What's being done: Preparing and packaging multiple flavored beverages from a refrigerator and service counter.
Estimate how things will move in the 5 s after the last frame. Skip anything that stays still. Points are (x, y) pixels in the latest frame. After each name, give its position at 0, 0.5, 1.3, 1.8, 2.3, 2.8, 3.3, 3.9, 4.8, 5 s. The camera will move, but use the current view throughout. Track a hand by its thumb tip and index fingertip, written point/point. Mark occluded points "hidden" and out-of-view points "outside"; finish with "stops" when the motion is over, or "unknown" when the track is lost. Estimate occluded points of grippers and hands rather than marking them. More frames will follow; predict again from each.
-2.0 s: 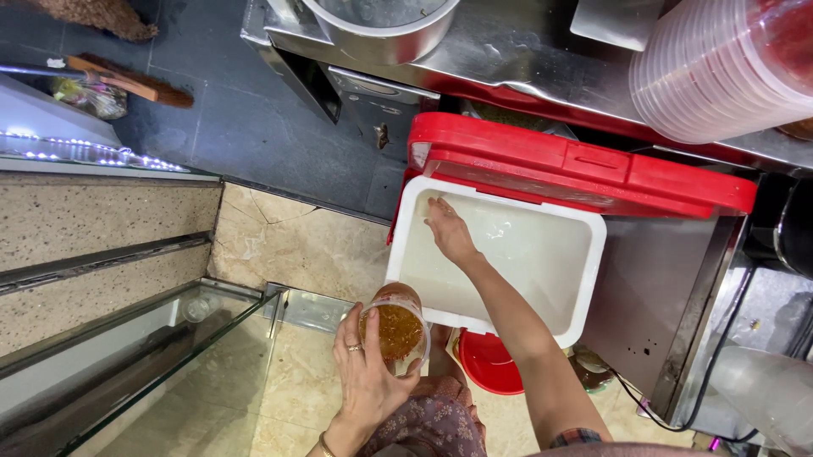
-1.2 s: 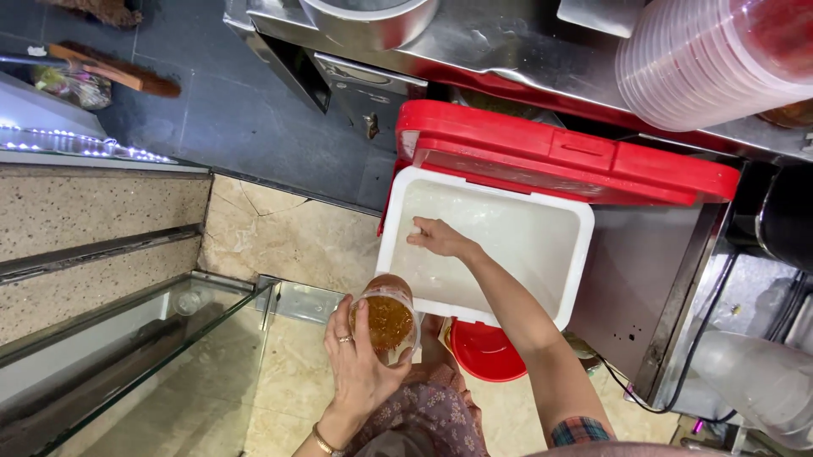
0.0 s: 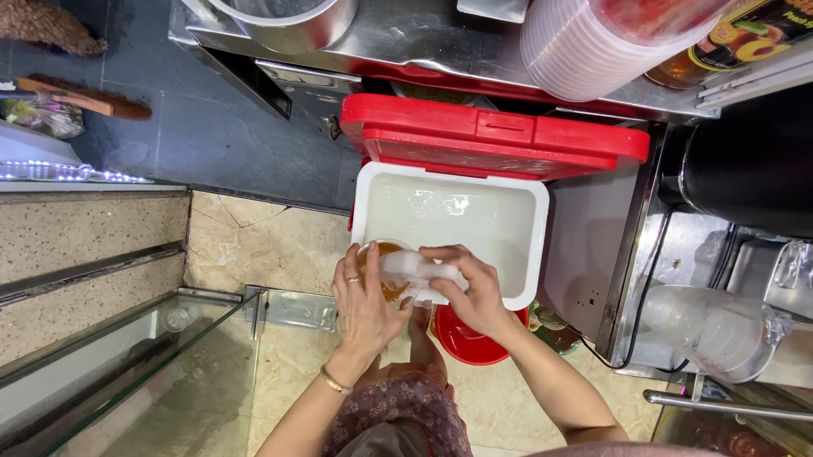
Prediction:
clear plastic cup of amber drink: (382, 270) (349, 296) (342, 297) (350, 296) (387, 268) (365, 291) (355, 281) (348, 288) (380, 286) (408, 282)
translucent white ice scoop: (412, 269) (416, 231) (396, 235) (412, 250) (434, 260) (469, 205) (432, 194) (420, 196) (451, 250) (450, 269)
left hand: (409, 304)/(371, 244) (376, 325)/(327, 282) (374, 325)/(323, 285) (382, 321)/(330, 278) (417, 297)/(380, 242) (392, 319)/(347, 275) (386, 318)/(343, 277) (384, 317)/(333, 277) (404, 304)/(362, 252) (426, 299)/(399, 242)
right hand: (440, 268)/(443, 258) (415, 229)/(426, 233) (395, 234)/(403, 236) (439, 227)/(436, 233) (477, 251)/(478, 245) (471, 213)/(480, 211) (435, 190)/(438, 199) (412, 188)/(418, 200) (498, 234)/(488, 236) (496, 261)/(492, 255)

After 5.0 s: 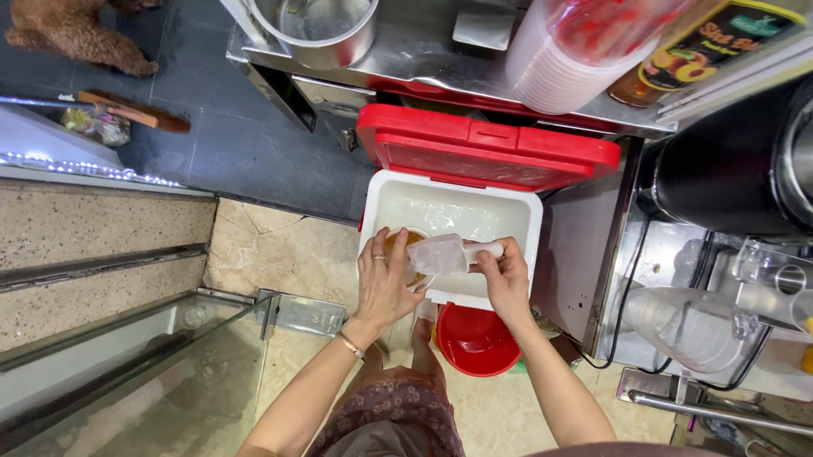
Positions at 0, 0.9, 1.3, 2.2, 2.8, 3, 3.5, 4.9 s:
clear plastic cup of amber drink: (404, 255) (416, 247) (377, 301) outside (769, 367) (788, 388) (779, 378) (779, 378)
translucent white ice scoop: (445, 255) (500, 253) (465, 242) hidden hidden hidden hidden hidden
red cooler lid: (484, 149) (484, 149) (477, 152) (435, 235) stops
left hand: (424, 287)/(401, 230) (430, 283)/(395, 216) (389, 349)/(351, 279) outside (809, 451)/outside outside (454, 329)/(378, 269) (257, 194)/(222, 142)
right hand: (486, 250)/(484, 247) (538, 275)/(544, 269) (514, 187)/(538, 157) outside/(671, 438) outside outside (658, 420)/(688, 390) outside

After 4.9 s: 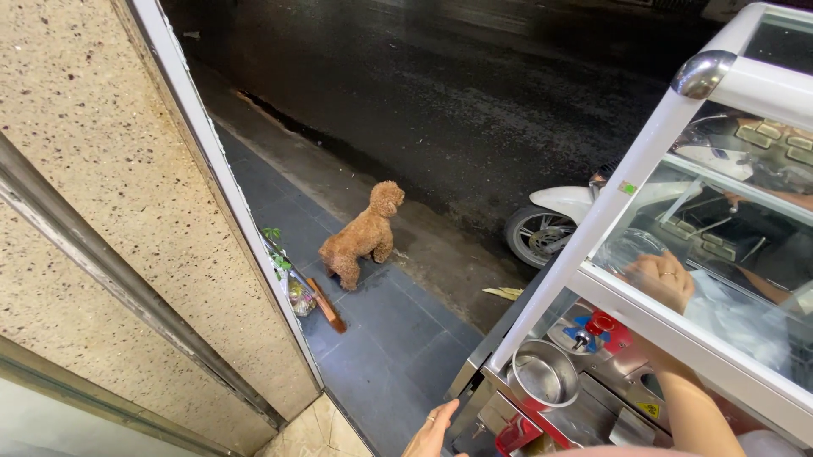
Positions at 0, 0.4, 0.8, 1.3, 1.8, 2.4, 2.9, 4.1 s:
clear plastic cup lid: (634, 256) (581, 391) outside outside outside outside outside outside
clear plastic cup lid: (631, 259) (578, 392) outside outside outside outside outside outside
left hand: (459, 441)/(455, 399) (547, 423)/(553, 400) outside outside outside outside outside outside
right hand: (617, 276)/(634, 266) (567, 439)/(586, 439) outside outside outside outside outside outside

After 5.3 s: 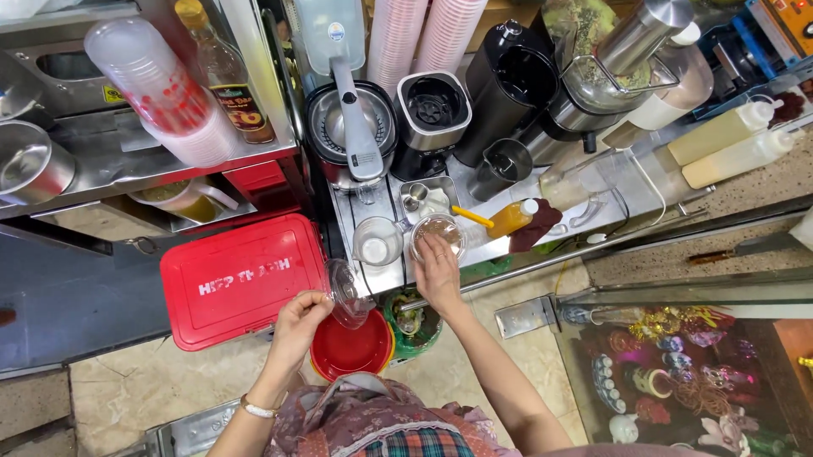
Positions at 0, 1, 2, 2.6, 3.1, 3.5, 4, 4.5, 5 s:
clear plastic cup lid: (346, 293) (360, 298) (358, 298) (360, 297) (330, 267) outside outside outside outside
left hand: (328, 304)/(331, 304) (344, 306)/(346, 306) (341, 306)/(344, 306) (344, 304)/(346, 304) (307, 291)/(314, 290) (12, 179)/(23, 173) outside outside (51, 32)/outside
right hand: (418, 264)/(423, 238) (409, 252)/(423, 213) (404, 253)/(425, 210) (400, 257)/(423, 212) (403, 252)/(430, 209) (272, 231)/(260, 196) (93, 15)/outside outside outside

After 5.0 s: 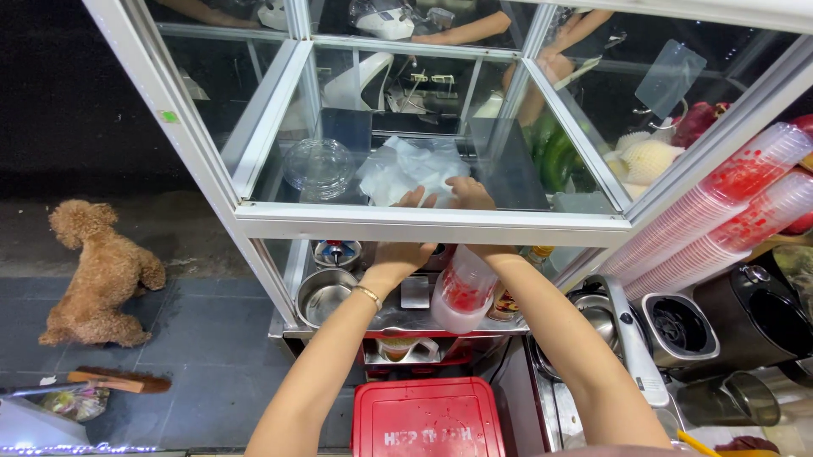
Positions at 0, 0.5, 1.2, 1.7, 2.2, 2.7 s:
translucent plastic bag: (414, 173) (426, 178) (600, 398) outside outside outside
left hand: (433, 233)/(426, 197) (435, 219)/(437, 191) (434, 219)/(427, 186) outside/(575, 456) outside outside/(632, 436)
right hand: (454, 196)/(456, 185) (462, 201)/(466, 203) (659, 410)/(653, 395) outside outside outside/(690, 438)

